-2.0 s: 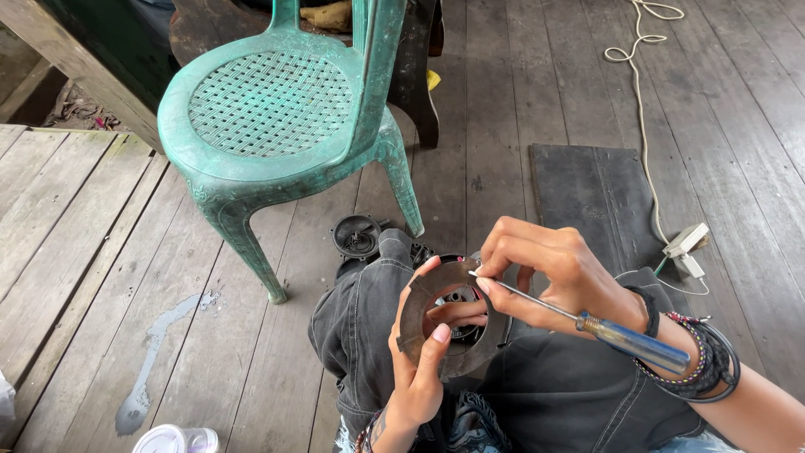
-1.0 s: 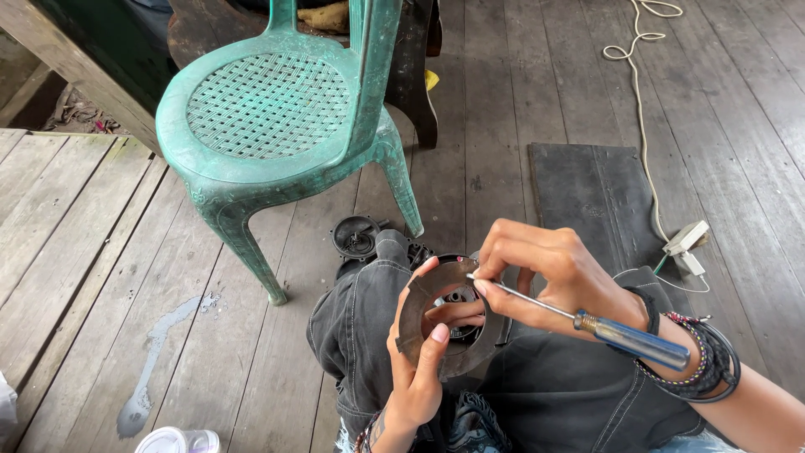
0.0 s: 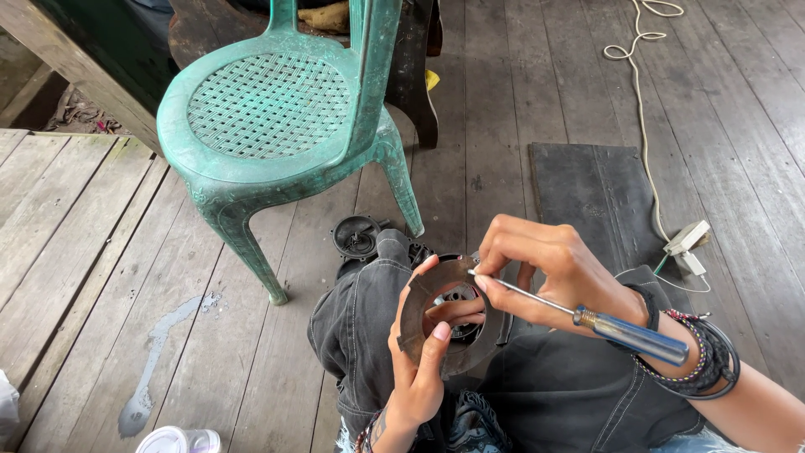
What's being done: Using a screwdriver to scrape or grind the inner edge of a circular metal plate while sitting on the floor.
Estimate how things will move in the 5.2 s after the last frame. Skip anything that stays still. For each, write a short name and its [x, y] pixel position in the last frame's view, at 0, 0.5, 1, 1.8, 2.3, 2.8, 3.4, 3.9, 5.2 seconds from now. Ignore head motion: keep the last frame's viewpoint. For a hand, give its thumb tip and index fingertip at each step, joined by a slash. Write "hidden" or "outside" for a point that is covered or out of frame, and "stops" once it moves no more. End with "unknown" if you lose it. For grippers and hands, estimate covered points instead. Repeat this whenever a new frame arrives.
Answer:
right hand: [486, 287]/[496, 285] [487, 288]/[501, 285] [488, 291]/[496, 288] [486, 291]/[492, 288] [482, 292]/[491, 286] [486, 297]/[491, 292] [485, 293]/[491, 290] [486, 285]/[494, 280] [487, 303]/[489, 294]

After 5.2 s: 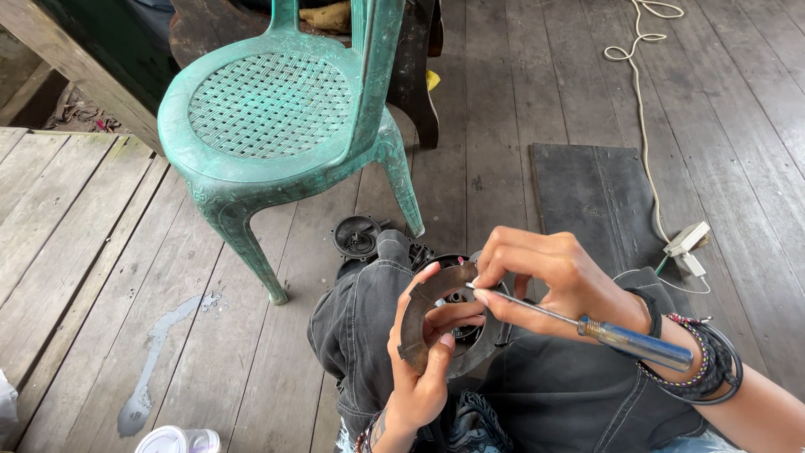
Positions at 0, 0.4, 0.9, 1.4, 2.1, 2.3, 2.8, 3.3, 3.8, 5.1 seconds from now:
flat dark metal ring plate: [450, 321] [454, 320] [452, 320] [455, 320] [456, 322] [458, 324] [463, 327] stops
blue-handled screwdriver: [580, 325] [580, 318] [580, 320] [582, 312] [571, 347] [570, 358] [570, 318] [568, 323] [567, 316] [570, 315]
left hand: [449, 340]/[434, 268] [450, 341]/[433, 267] [447, 343]/[431, 268] [448, 344]/[432, 267] [462, 342]/[454, 269] [463, 342]/[456, 270] [463, 344]/[464, 271] [457, 348]/[462, 272] [459, 350]/[466, 278] [457, 355]/[468, 276]
right hand: [487, 303]/[489, 294] [485, 290]/[493, 287] [485, 298]/[490, 292] [489, 279]/[496, 277] [484, 331]/[475, 306] [491, 332]/[463, 316] [492, 317]/[501, 309] [488, 322]/[494, 314] [488, 318]/[499, 309] [490, 312]/[493, 299]

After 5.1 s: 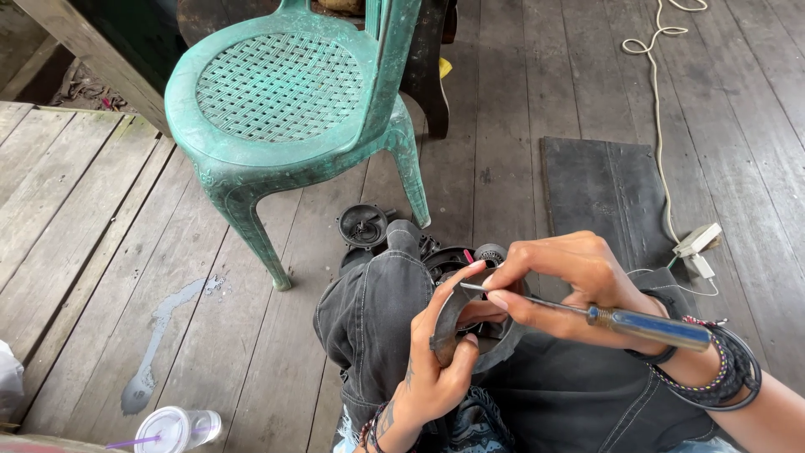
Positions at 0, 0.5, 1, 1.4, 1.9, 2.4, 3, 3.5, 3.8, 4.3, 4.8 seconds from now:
flat dark metal ring plate: [477, 321] [477, 322] [477, 320] [478, 321] [479, 321] [470, 317] [451, 336] [468, 323] [463, 326] [463, 326] [457, 323]
blue-handled screwdriver: [585, 312] [590, 321] [595, 325] [595, 322] [597, 320] [595, 328] [586, 344] [570, 356] [565, 354] [577, 358] [571, 356]
left hand: [464, 348]/[478, 268] [468, 346]/[476, 273] [469, 346]/[476, 275] [470, 346]/[480, 273] [470, 344]/[480, 271] [468, 335]/[465, 267] [409, 352]/[465, 272] [420, 320]/[486, 265] [422, 322]/[493, 276] [439, 330]/[491, 272] [422, 332]/[479, 275]
right hand: [501, 306]/[504, 293] [508, 314]/[509, 301] [505, 320]/[516, 312] [504, 313]/[512, 307] [507, 314]/[518, 308] [508, 314]/[511, 307] [497, 325]/[505, 316] [484, 343]/[493, 336] [477, 342]/[483, 335] [483, 340]/[499, 336] [475, 339]/[492, 337]

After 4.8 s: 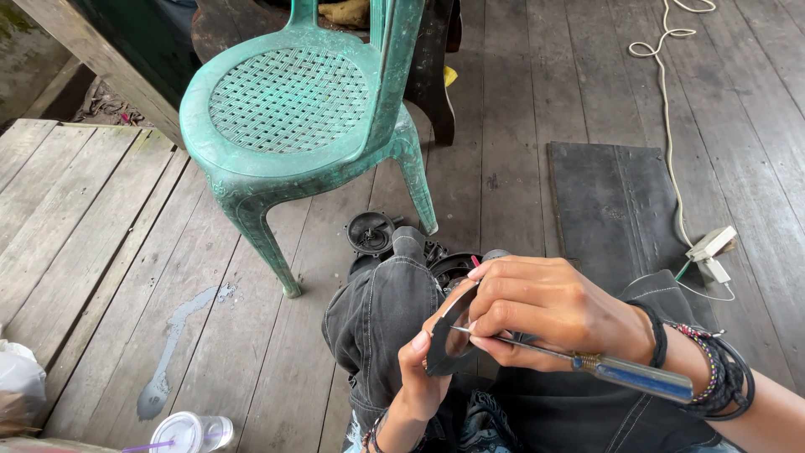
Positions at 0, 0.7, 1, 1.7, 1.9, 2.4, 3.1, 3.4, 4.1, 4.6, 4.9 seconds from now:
flat dark metal ring plate: [460, 327] [461, 329] [466, 334] [464, 332] [463, 331] [465, 329] [467, 328] [471, 332] [476, 335] [454, 319] [450, 338]
blue-handled screwdriver: [571, 359] [573, 356] [575, 359] [578, 357] [570, 350] [579, 352] [580, 352] [580, 348] [590, 346] [604, 352] [604, 374]
left hand: [426, 336]/[482, 279] [431, 331]/[490, 272] [432, 336]/[490, 281] [433, 340]/[494, 281] [433, 337]/[492, 282] [434, 332]/[496, 275] [440, 330]/[500, 278] [446, 332]/[499, 286] [450, 334]/[503, 290] [403, 317]/[460, 247] [390, 346]/[434, 247]
right hand: [477, 342]/[492, 340] [477, 338]/[492, 333] [481, 341]/[495, 340] [481, 342]/[498, 339] [478, 340]/[492, 336] [485, 333]/[496, 337] [483, 338]/[496, 337] [485, 340]/[491, 338] [489, 339]/[501, 339] [502, 330]/[512, 324] [599, 424]/[607, 414]

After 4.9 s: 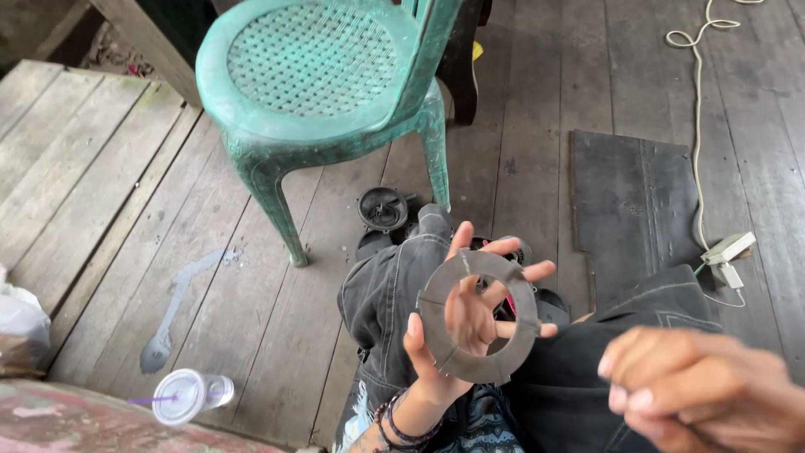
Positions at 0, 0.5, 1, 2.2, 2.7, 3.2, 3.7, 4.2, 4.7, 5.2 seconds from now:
flat dark metal ring plate: [478, 316] [508, 305] [519, 284] [527, 285] stops
blue-handled screwdriver: [644, 368] [633, 399] [613, 396] [614, 393] [602, 410] [602, 411] [606, 398] [604, 401] [600, 412] [596, 418]
left hand: [419, 317]/[468, 223] [463, 308]/[509, 234] [484, 287]/[520, 228] [487, 286]/[535, 229] [484, 287]/[532, 232] [485, 288]/[534, 234] stops
right hand: [633, 417]/[647, 408] [560, 379]/[546, 360] [548, 372]/[527, 367] [545, 357]/[531, 352] [530, 370]/[517, 363] [530, 371]/[518, 364] [537, 356]/[522, 353] [533, 362]/[519, 356] [526, 371]/[512, 365] [526, 371]/[513, 367]

